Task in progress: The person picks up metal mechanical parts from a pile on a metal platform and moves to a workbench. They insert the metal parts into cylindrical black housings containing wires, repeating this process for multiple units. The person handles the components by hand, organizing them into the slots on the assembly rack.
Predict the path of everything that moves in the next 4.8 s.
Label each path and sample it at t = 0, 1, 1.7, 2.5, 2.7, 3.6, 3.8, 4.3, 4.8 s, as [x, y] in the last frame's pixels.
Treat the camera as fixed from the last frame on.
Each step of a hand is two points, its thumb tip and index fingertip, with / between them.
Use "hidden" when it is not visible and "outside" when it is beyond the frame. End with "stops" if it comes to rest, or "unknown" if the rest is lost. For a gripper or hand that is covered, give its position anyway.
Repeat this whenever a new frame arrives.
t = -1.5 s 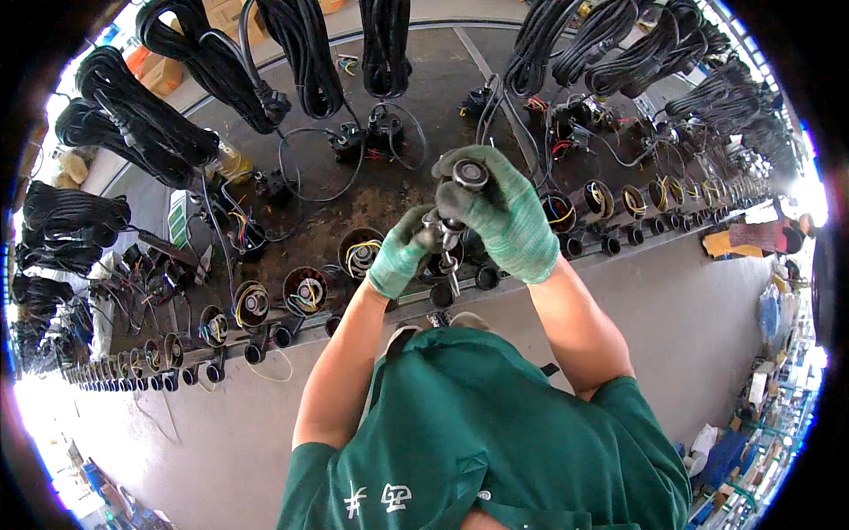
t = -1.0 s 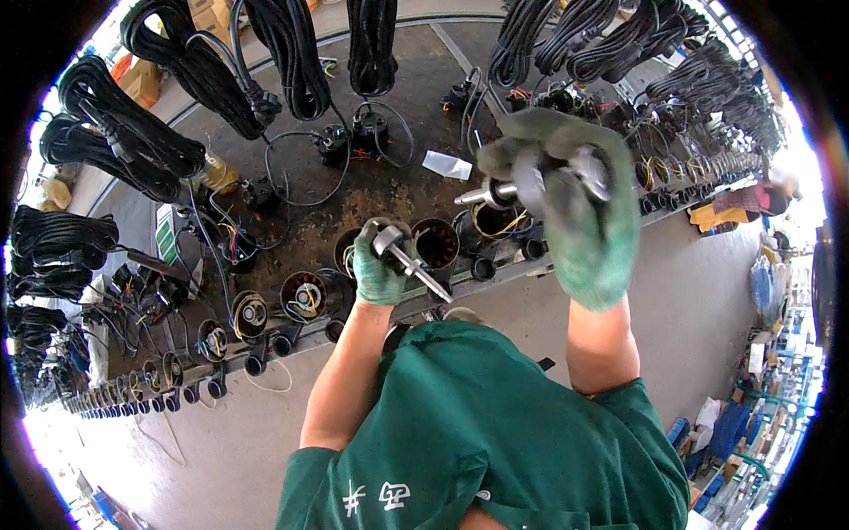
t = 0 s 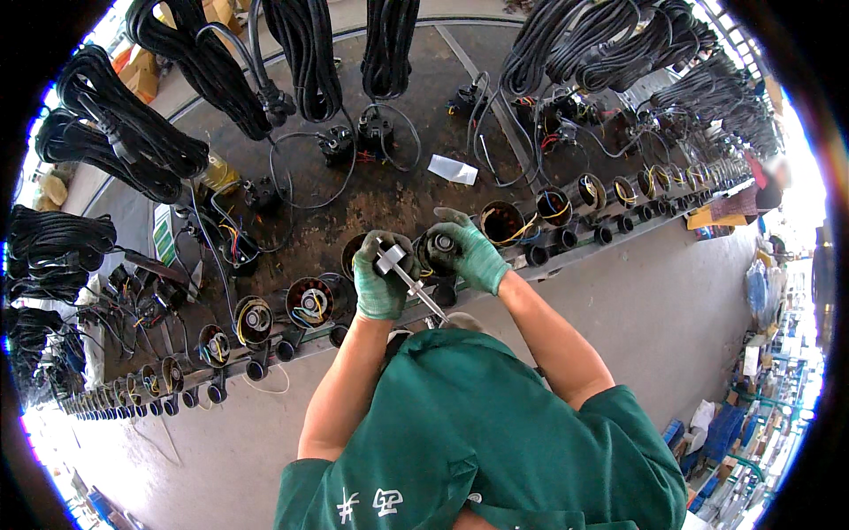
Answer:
steel rotor shaft with bearings: [401, 270] [405, 268] [484, 205] [481, 216] [484, 217] [482, 227] [472, 228] [486, 225] [488, 229]
left hand: [370, 239]/[391, 241] [372, 240]/[391, 240] [490, 212]/[491, 191] [487, 219]/[486, 200] [489, 222]/[489, 202] [488, 230]/[485, 213] [483, 226]/[478, 213] [492, 229]/[494, 211] [485, 231]/[493, 214]
right hand: [436, 256]/[431, 233] [469, 269]/[469, 246] [483, 291]/[478, 281] stops

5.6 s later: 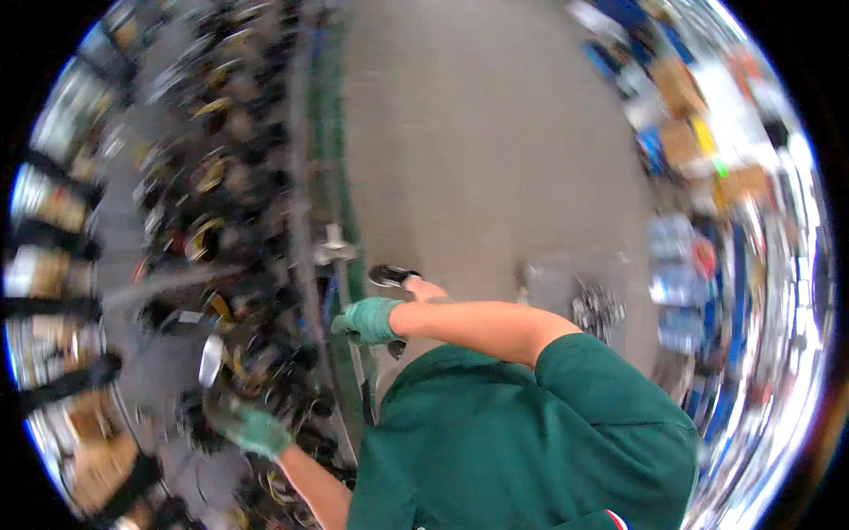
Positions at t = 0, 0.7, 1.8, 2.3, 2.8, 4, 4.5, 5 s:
bunch of steel rotor shafts: hidden [599, 330] [599, 330] [598, 335] [596, 328] [596, 333] [637, 338] [678, 296]
left hand: [230, 397]/[210, 392] [413, 340]/[398, 312] unknown
right hand: [359, 337]/[341, 330] [529, 389]/[527, 388] [610, 337]/[607, 338] [602, 335]/[597, 340] [588, 335]/[589, 346] [594, 342]/[590, 342] [623, 353]/[614, 345] [670, 316]/[654, 298]

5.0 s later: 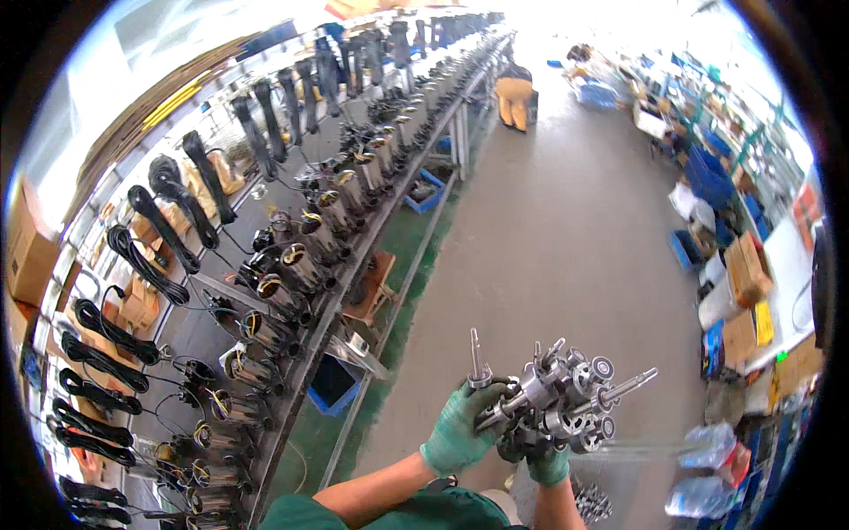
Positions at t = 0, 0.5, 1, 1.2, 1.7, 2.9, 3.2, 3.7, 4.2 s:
bunch of steel rotor shafts: [557, 397] [573, 383] [502, 231] [432, 167] [364, 183] [362, 201] stops
steel rotor shaft with bearings: hidden hidden hidden hidden hidden hidden hidden [345, 234] [369, 271]
steel rotor shaft with bearings: hidden hidden hidden hidden hidden hidden hidden [332, 235] [348, 269]
left hand: [504, 424]/[509, 389] [533, 416]/[533, 389] [473, 282]/[457, 253] [424, 219]/[401, 189] [378, 215]/[352, 204] [337, 199]/[335, 201] [340, 198]/[335, 193] [324, 244]/[316, 239] [347, 291]/[332, 281]
right hand: [542, 432]/[532, 405] [567, 419]/[555, 372] [491, 267]/[485, 235] [451, 198]/[440, 177] [395, 189]/[367, 180] [375, 200]/[352, 184] [358, 198]/[343, 189] [347, 196]/[339, 189] [358, 202]/[339, 189]

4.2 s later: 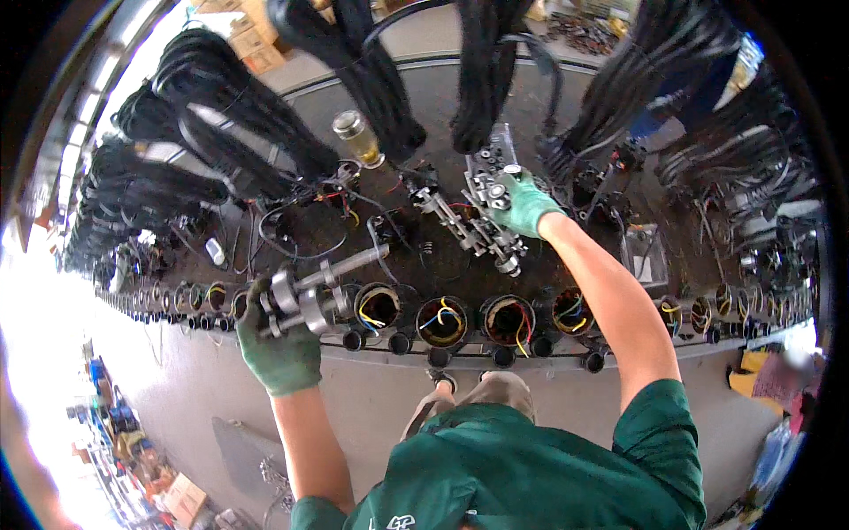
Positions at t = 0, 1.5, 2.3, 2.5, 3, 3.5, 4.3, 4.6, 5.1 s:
steel rotor shaft with bearings: [316, 311] [229, 372] [173, 325] [170, 330] [182, 296] [214, 290] [207, 292] [197, 294] [197, 294]
steel rotor shaft with bearings: [302, 282] [200, 362] [182, 283] [196, 276] [184, 286] [187, 286] [164, 279] [154, 275] [169, 287]
left hand: [252, 306]/[266, 275] [188, 354]/[212, 371] [206, 297]/[209, 282] [216, 299]/[220, 288] [207, 292]/[213, 286] [209, 292]/[214, 286] [204, 288]/[209, 279] [152, 270]/[155, 256] [180, 294]/[190, 266]
right hand: [491, 214]/[498, 177] [226, 382]/[222, 361] [179, 331]/[176, 314] [176, 339]/[171, 317] [186, 302]/[182, 283] [218, 298]/[213, 280] [209, 295]/[210, 281] [176, 302]/[179, 286] [176, 300]/[174, 285]

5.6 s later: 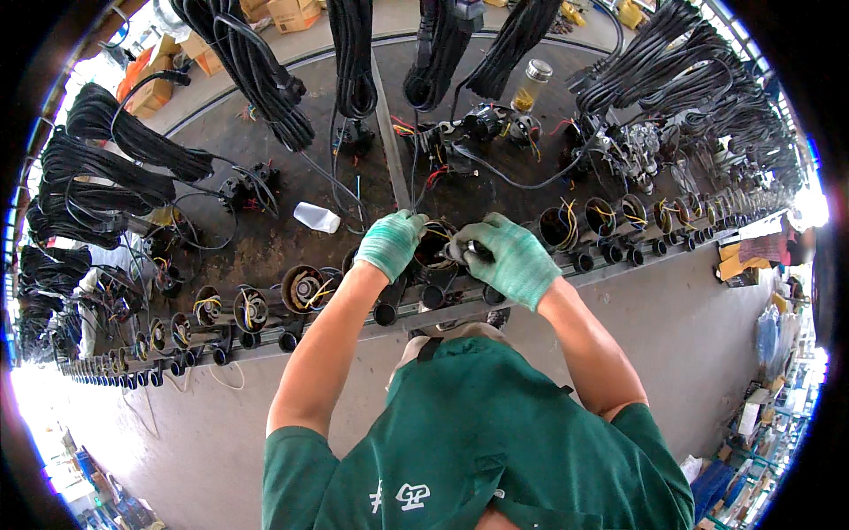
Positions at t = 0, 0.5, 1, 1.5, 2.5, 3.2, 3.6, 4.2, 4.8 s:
steel rotor shaft with bearings: [467, 248] [437, 247] stops
steel rotor shaft with bearings: hidden hidden hidden hidden [659, 131] [577, 229] [497, 242] stops
left hand: [417, 233]/[421, 220] [420, 229]/[424, 216] [418, 228]/[421, 216] [399, 259]/[389, 228] [434, 392]/[420, 381] [468, 237]/[462, 233] [468, 232]/[466, 223] [470, 234]/[468, 225] [441, 305]/[419, 292]
right hand: [469, 255]/[465, 241] [442, 254]/[436, 244] [438, 259]/[431, 243] [626, 178]/[623, 171] [657, 128]/[653, 129] [583, 230]/[584, 213] [503, 244]/[501, 230] [510, 246]/[503, 228] [617, 162]/[618, 157]

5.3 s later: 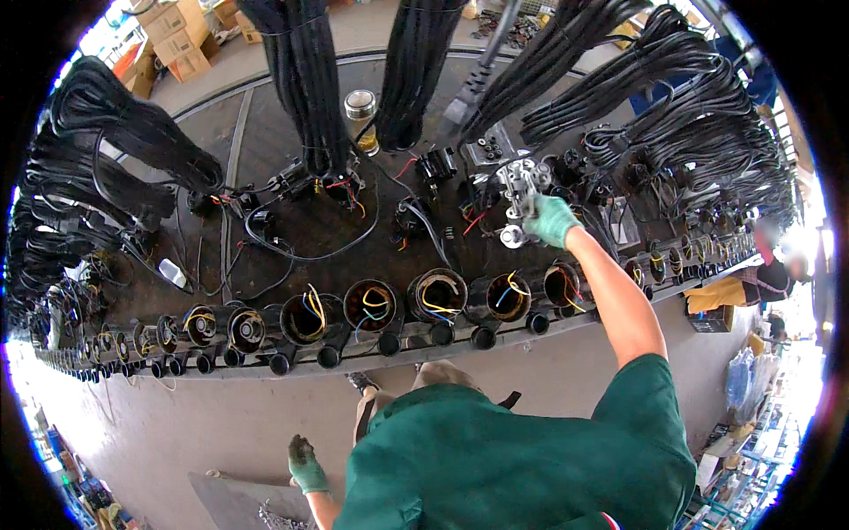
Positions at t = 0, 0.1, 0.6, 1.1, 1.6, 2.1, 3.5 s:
steel rotor shaft with bearings: [531, 205] [553, 203] [472, 319] [340, 365] [393, 353] [402, 338] [304, 311]
left hand: [306, 443]/[297, 434] [299, 433]/[291, 422] [368, 390]/[345, 338] [276, 382]/[285, 369] [318, 313]/[307, 301] [345, 334]/[343, 314] [324, 352]/[324, 339]
right hand: [520, 221]/[527, 211] [545, 203]/[550, 195] [486, 321]/[482, 299] [362, 392]/[352, 337] [421, 358]/[435, 336] [432, 349]/[440, 329] [304, 325]/[303, 309]

